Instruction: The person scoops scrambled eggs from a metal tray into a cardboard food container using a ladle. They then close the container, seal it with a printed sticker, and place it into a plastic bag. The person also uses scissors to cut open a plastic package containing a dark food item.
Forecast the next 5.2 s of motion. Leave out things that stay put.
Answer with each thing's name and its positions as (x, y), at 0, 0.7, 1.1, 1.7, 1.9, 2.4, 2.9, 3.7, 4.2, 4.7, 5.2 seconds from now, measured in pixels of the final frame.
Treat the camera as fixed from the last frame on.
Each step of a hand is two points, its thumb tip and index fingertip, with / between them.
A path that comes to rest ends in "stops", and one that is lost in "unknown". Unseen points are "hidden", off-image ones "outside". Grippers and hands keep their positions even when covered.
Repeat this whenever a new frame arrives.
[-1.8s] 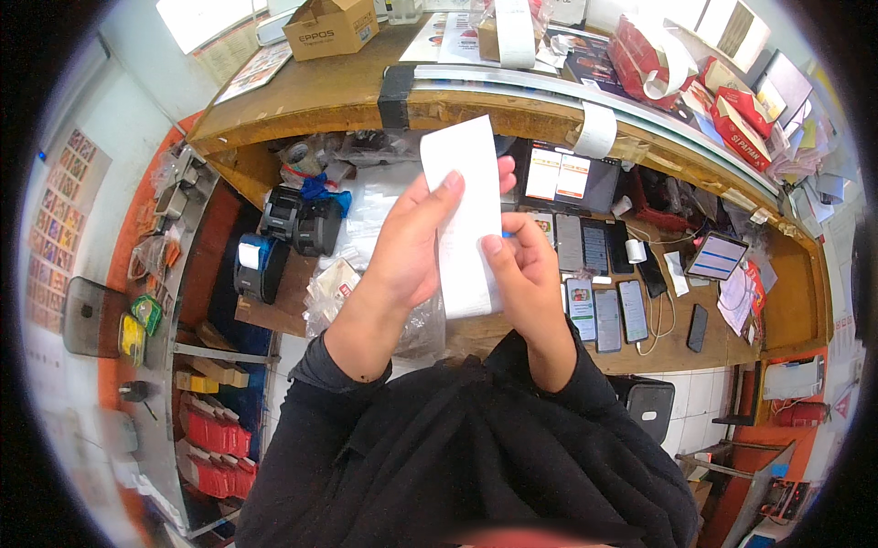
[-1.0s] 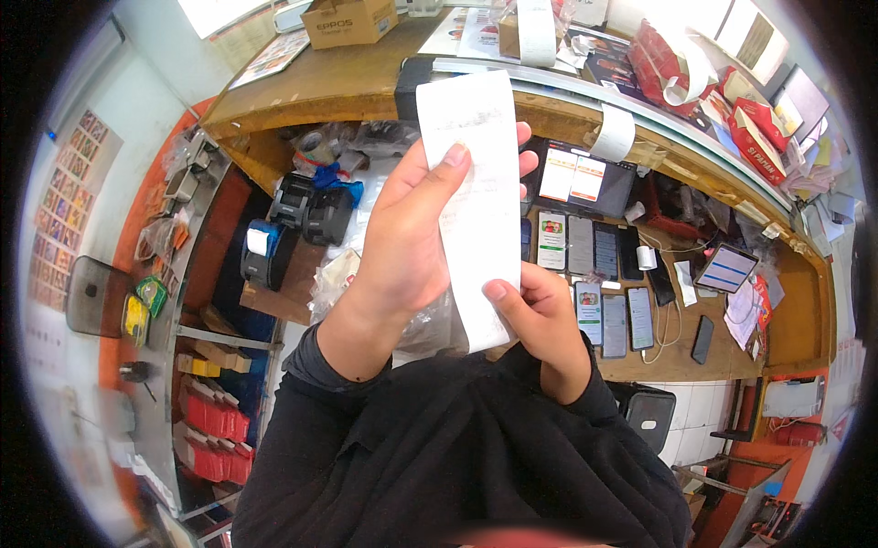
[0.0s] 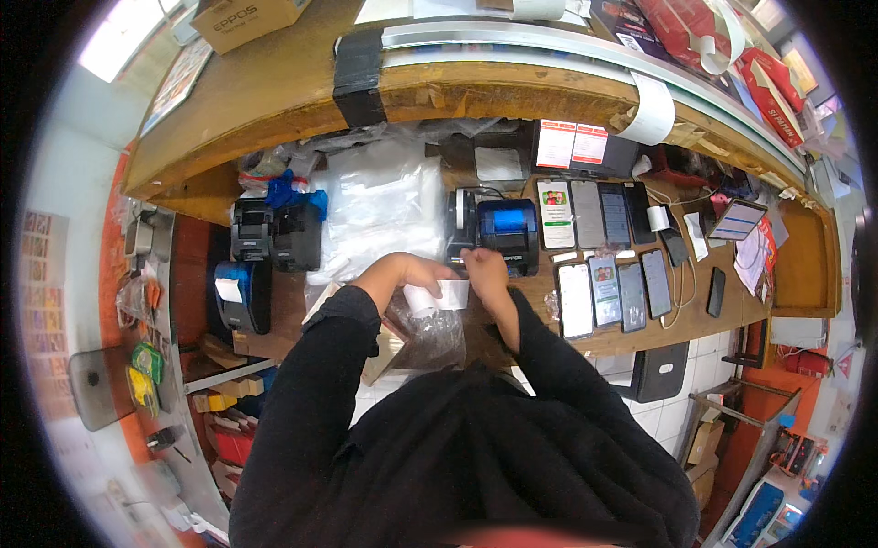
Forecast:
white paper receipt: (439, 295) (468, 299) (394, 365) (392, 348) (388, 349) (374, 366) outside (666, 6) stops
food box in clear plastic bag: (386, 342) (386, 342) (386, 342) (386, 342) (352, 325) (371, 309) outside outside stops
left hand: (436, 300)/(458, 289) (458, 276)/(461, 281) (371, 369)/(377, 374) (368, 365)/(368, 366) (354, 352)/(332, 346) (329, 301)/(337, 273) unknown
right hand: (463, 256)/(466, 266) (490, 303)/(497, 305) (409, 342)/(423, 334) (424, 314)/(425, 321) (470, 307)/(468, 315) (557, 315)/(545, 321) (599, 358)/(583, 358) (521, 340)/(519, 340) (537, 231)/(543, 227) (566, 183)/(576, 166) (507, 247)/(516, 230)

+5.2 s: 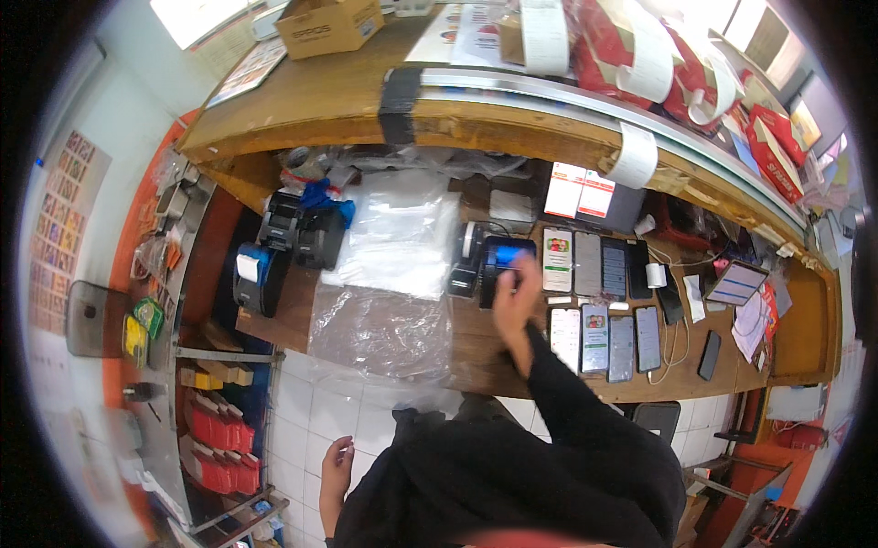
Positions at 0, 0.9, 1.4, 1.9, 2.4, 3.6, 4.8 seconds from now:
clear plastic bag of sauce packets: hidden (158, 256) (158, 256) (177, 260) (122, 293) (131, 328) (118, 326)
black-handled scissors: hidden hidden hidden hidden hidden (139, 263) (156, 249)
pair of dark sauce packets: hidden hidden hidden hidden hidden (129, 360) (114, 295)
left hand: (351, 450)/(351, 441) (212, 455)/(212, 451) (171, 384)/(173, 382) (158, 343)/(161, 342) (123, 302)/(120, 308) (146, 376)/(149, 392) (134, 312)/(131, 321)
right hand: (506, 277)/(516, 262) (222, 393)/(229, 390) (153, 243)/(155, 242) (168, 248)/(168, 243) (116, 282)/(118, 278) (131, 324)/(133, 326) (179, 248)/(187, 246)

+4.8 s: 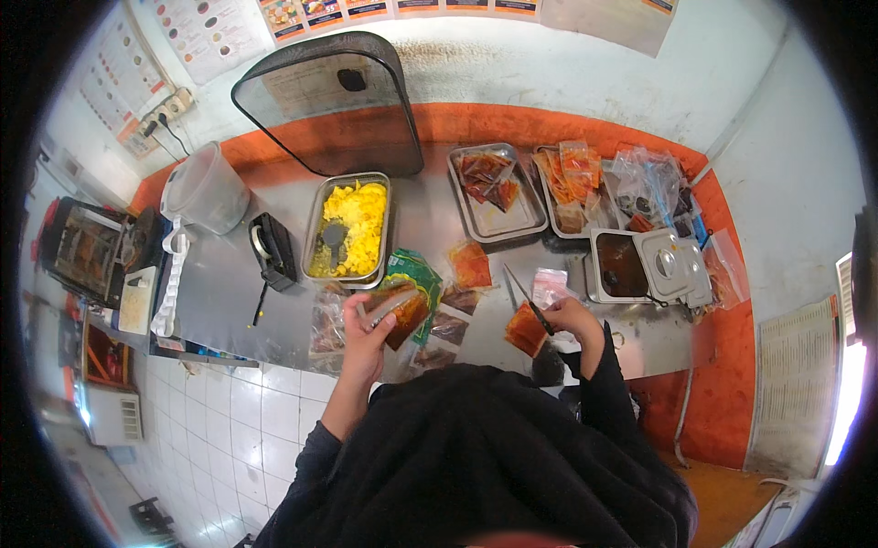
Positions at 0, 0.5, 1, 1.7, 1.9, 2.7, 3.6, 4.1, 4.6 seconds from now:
black-handled scissors: (532, 304) (541, 326) (519, 346) (515, 348) (518, 347) (588, 304) (498, 299) (486, 308) (493, 311)
pair of dark sauce packets: (398, 310) (433, 271) (462, 300) (487, 318) (491, 318) (496, 183) (487, 187) stops
left hand: (390, 318)/(368, 295) (433, 285)/(428, 235) (459, 315)/(481, 265) (479, 338)/(492, 293) (483, 341)/(499, 298) (492, 198)/(470, 171) (320, 304)/(318, 302) (320, 309)/(319, 302) (329, 309)/(332, 302)
right hand: (537, 316)/(542, 321) (544, 356)/(536, 337) (557, 387)/(526, 356) (540, 383)/(517, 367) (537, 381)/(518, 367) (588, 354)/(557, 342) (527, 343)/(508, 337) (519, 348)/(500, 340) (518, 351)/(502, 343)

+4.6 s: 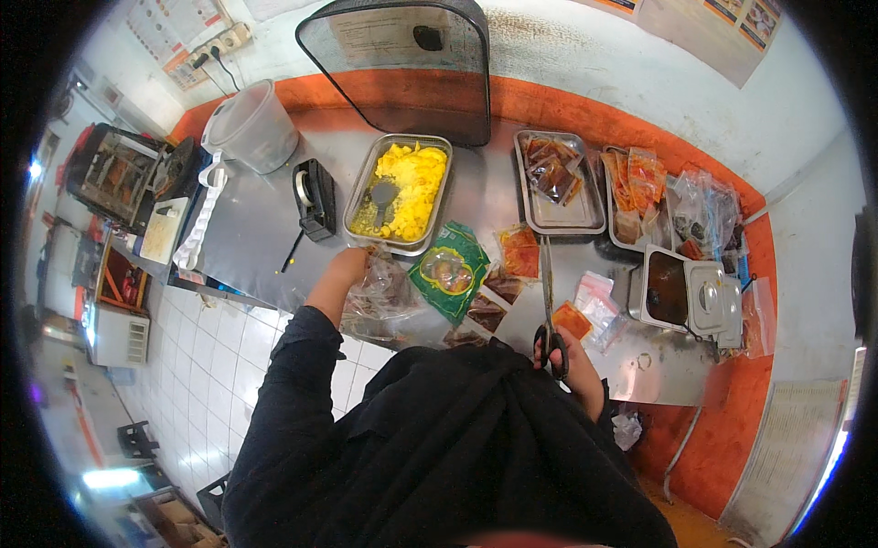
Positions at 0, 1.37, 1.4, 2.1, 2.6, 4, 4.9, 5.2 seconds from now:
black-handled scissors: (549, 315) (569, 332) (561, 334) (546, 329) (538, 337) (572, 305) (529, 256) (554, 228)
pair of dark sauce packets: hidden (474, 259) (476, 256) (498, 283) (515, 315) (554, 174) stops
pair of dark sauce packets: hidden hidden hidden hidden hidden hidden (422, 269) (479, 256)
left hand: (364, 269)/(369, 261) (465, 282)/(476, 228) (467, 282)/(481, 226) (495, 303)/(528, 252) (514, 331)/(543, 292) (381, 242)/(380, 240) (429, 270)/(425, 224) (462, 251)/(449, 221)
right hand: (557, 356)/(539, 342) (575, 362)/(570, 342) (574, 370)/(569, 348) (559, 377)/(565, 352) (554, 383)/(554, 358) (581, 343)/(563, 337) (490, 309)/(511, 270) (507, 256)/(532, 246)

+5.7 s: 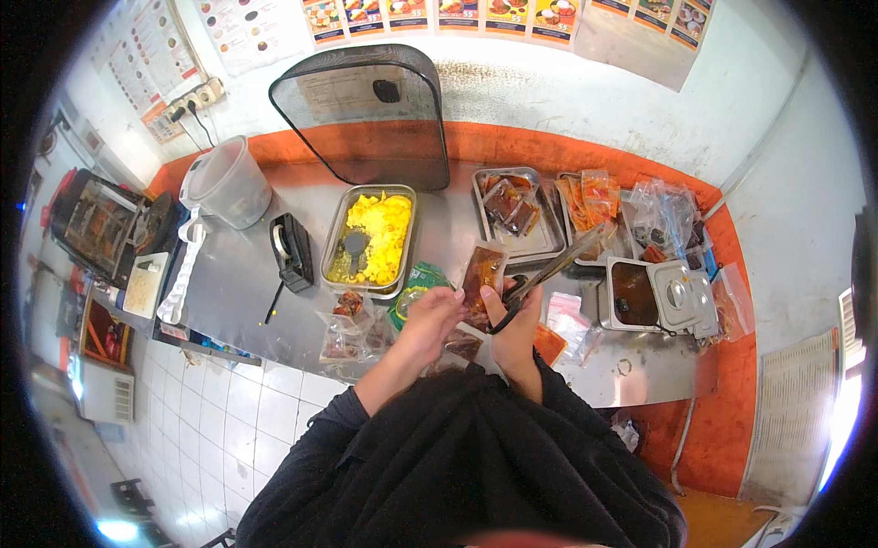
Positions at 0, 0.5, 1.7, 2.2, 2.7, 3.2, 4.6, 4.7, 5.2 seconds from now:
black-handled scissors: (538, 278) (531, 285) (519, 338) (510, 346) (540, 329) (569, 337) (530, 339) (532, 338) (477, 274)
pair of dark sauce packets: (480, 284) (463, 298) (470, 298) (483, 322) (489, 309) (512, 202) (505, 192) stops
pair of dark sauce packets: hidden hidden hidden hidden hidden hidden (339, 309) (333, 294) (435, 341)
left hand: (458, 295)/(457, 295) (440, 278)/(434, 271) (462, 314)/(476, 259) (476, 340)/(492, 292) (500, 316)/(509, 279) (504, 205)/(479, 185) (342, 316)/(333, 314) (338, 304)/(332, 303) (428, 341)/(441, 340)
right hand: (487, 288)/(512, 280) (488, 301)/(513, 276) (537, 379)/(541, 359) (530, 385)/(529, 367) (540, 359)/(535, 363) (568, 355)/(552, 364) (527, 362)/(524, 368) (526, 362)/(524, 367) (447, 313)/(452, 294)

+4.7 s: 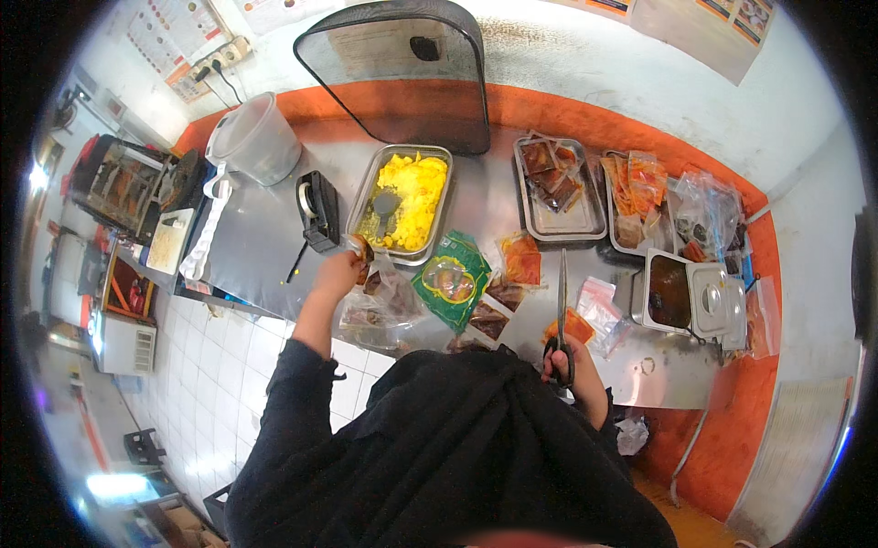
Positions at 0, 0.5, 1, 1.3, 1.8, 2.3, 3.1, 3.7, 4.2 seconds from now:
black-handled scissors: (561, 326) (512, 254) (576, 251) (582, 251) (575, 294) (546, 329) (539, 337) (538, 334) (605, 337)
pair of dark sauce packets: (359, 256) (459, 323) (500, 288) (502, 293) (467, 262) (496, 276) (494, 298) (522, 326) (550, 217)
left hand: (364, 267)/(358, 265) (452, 320)/(466, 319) (484, 296)/(487, 281) (492, 296)/(489, 280) (467, 273)/(466, 228) (486, 297)/(504, 248) (486, 312)/(505, 256) (513, 336)/(533, 290) (551, 231)/(553, 192)
right hand: (552, 351)/(549, 355) (474, 294)/(483, 273) (518, 265)/(546, 254) (529, 260)/(554, 255) (558, 313)/(564, 305) (548, 371)/(561, 346) (552, 387)/(557, 360) (542, 369)/(545, 359) (603, 359)/(586, 361)

